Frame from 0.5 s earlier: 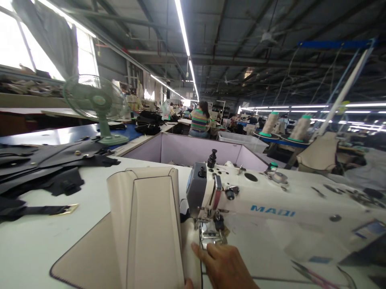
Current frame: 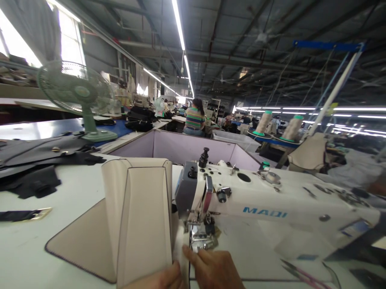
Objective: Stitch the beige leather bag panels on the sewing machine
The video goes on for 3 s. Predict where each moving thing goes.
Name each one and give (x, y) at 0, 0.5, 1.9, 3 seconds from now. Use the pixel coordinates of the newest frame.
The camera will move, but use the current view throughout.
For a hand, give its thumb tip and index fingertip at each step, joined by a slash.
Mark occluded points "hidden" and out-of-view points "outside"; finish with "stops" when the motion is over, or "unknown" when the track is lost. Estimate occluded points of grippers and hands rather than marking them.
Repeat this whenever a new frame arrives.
beige leather bag panel: (139, 221) (145, 208) (139, 199) (151, 195)
right hand: (197, 257)/(185, 251) (201, 255)/(187, 251) (190, 247)/(188, 257) (183, 255)/(187, 237)

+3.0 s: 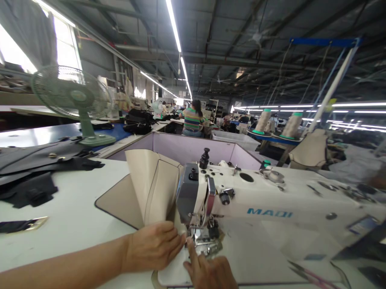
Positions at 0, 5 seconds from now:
beige leather bag panel: (151, 199) (162, 283)
left hand: (180, 246)/(186, 239) (163, 270)/(175, 264)
right hand: (186, 260)/(190, 241) (169, 260)/(167, 253)

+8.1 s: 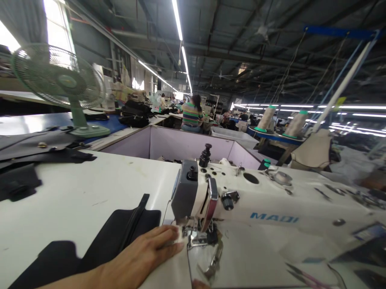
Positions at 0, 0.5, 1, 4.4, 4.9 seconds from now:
beige leather bag panel: (169, 273) (168, 269) outside hidden (78, 239)
left hand: (176, 267)/(200, 245) (172, 255)/(194, 243) (152, 261)/(182, 251) unknown

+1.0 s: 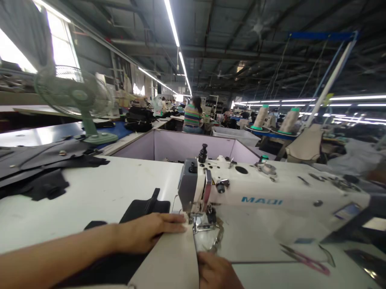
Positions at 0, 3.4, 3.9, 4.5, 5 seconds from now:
beige leather bag panel: (169, 261) hidden (107, 224) (108, 215) (107, 210)

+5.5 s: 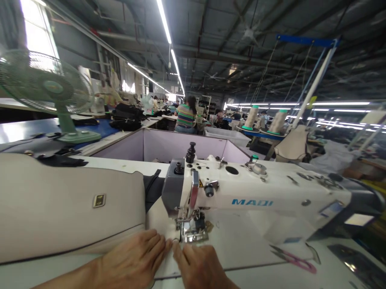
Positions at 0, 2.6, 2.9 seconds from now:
right hand: (181, 249)/(174, 242) (14, 277)/(27, 253) (119, 288)/(111, 287)

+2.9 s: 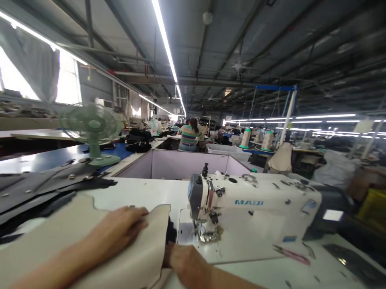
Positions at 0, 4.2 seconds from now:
beige leather bag panel: (96, 245) (133, 250)
left hand: (148, 221)/(156, 212) (189, 280)/(196, 258)
right hand: (164, 264)/(158, 264) (197, 271)/(201, 281)

